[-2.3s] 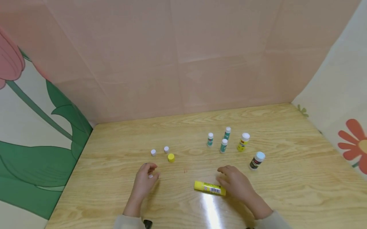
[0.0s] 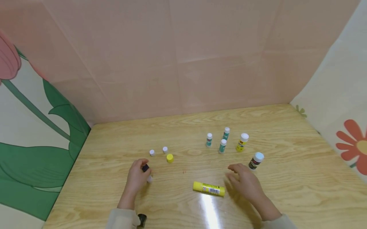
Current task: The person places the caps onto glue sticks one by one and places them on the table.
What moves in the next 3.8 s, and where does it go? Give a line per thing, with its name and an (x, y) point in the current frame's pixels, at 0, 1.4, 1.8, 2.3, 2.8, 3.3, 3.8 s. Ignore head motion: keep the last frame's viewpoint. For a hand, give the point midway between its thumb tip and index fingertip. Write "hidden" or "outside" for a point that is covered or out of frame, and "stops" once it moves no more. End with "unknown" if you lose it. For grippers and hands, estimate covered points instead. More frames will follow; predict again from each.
right hand: (237, 171) (243, 171) (246, 172) (251, 172) (256, 172) (260, 172) (264, 171)

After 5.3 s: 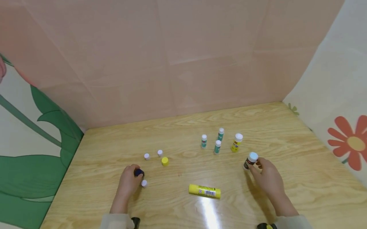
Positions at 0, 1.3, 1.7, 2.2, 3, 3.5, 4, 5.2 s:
dark blue glue stick cap: (139, 172) (145, 173) (151, 172) (157, 171) (161, 172) (165, 175) (167, 176) (176, 179)
dark blue glue stick: (250, 162) (250, 163) (252, 164) (252, 163) (247, 164) (244, 166) (241, 168) (237, 172)
left hand: (150, 171) (155, 170) (161, 170) (167, 169) (171, 170) (174, 172) (176, 173) (185, 177)
right hand: (261, 163) (258, 162) (259, 162) (258, 162) (253, 164) (251, 166) (248, 168) (243, 172)

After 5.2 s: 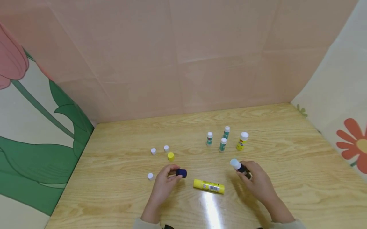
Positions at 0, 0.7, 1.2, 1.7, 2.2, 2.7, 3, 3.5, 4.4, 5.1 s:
dark blue glue stick cap: (181, 173) (184, 175) (185, 176) (188, 178) (191, 178) (193, 179) (194, 179) (196, 180) (198, 180) (199, 181)
dark blue glue stick: (242, 169) (238, 172) (236, 174) (233, 176) (231, 177) (228, 178) (228, 178) (225, 179) (222, 181) (220, 183)
left hand: (190, 171) (193, 173) (194, 174) (196, 175) (199, 177) (201, 177) (202, 178) (204, 178) (206, 179) (207, 179)
right hand: (247, 169) (243, 172) (241, 174) (239, 176) (237, 177) (233, 178) (233, 179) (230, 180) (227, 182) (225, 183)

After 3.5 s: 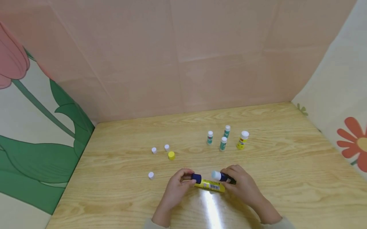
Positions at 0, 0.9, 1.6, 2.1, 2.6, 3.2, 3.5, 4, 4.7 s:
dark blue glue stick cap: (196, 179) (198, 179) (200, 179) (202, 181) stops
dark blue glue stick: (225, 178) (222, 180) (221, 182) (219, 182) (219, 183) stops
left hand: (204, 176) (207, 177) (207, 177) (209, 179) stops
right hand: (230, 179) (228, 181) (225, 182) stops

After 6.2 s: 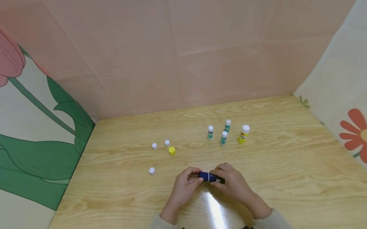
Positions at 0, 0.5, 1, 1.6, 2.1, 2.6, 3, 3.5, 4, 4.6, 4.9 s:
dark blue glue stick cap: (203, 176) (202, 173) (202, 171) (206, 166) (209, 164) (210, 163) (210, 164) (212, 166) (212, 167) stops
dark blue glue stick: (215, 178) (214, 176) (215, 174) (218, 170) (220, 168) (221, 168) (221, 168) (222, 169) stops
left hand: (212, 175) (210, 172) (207, 171) (203, 171) (197, 170) (194, 169) (192, 169) (191, 168) (183, 167) (171, 167) (167, 168)
right hand: (220, 179) (221, 176) (221, 174) (225, 171) (227, 168) (227, 168) (228, 167) (229, 168) (230, 170) stops

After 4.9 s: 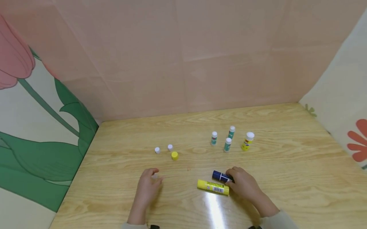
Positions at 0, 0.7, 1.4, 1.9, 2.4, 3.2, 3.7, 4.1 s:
small white cap: (154, 175) (154, 175) (154, 175) (155, 176) (156, 178) (160, 180) (164, 179) (166, 179)
left hand: (170, 174) (168, 174) (169, 174) (169, 175) (168, 177) (172, 180) (175, 178) (177, 177)
right hand: (235, 180) (235, 178) (237, 175) (239, 172) (242, 164) (243, 161) (244, 156) (243, 155)

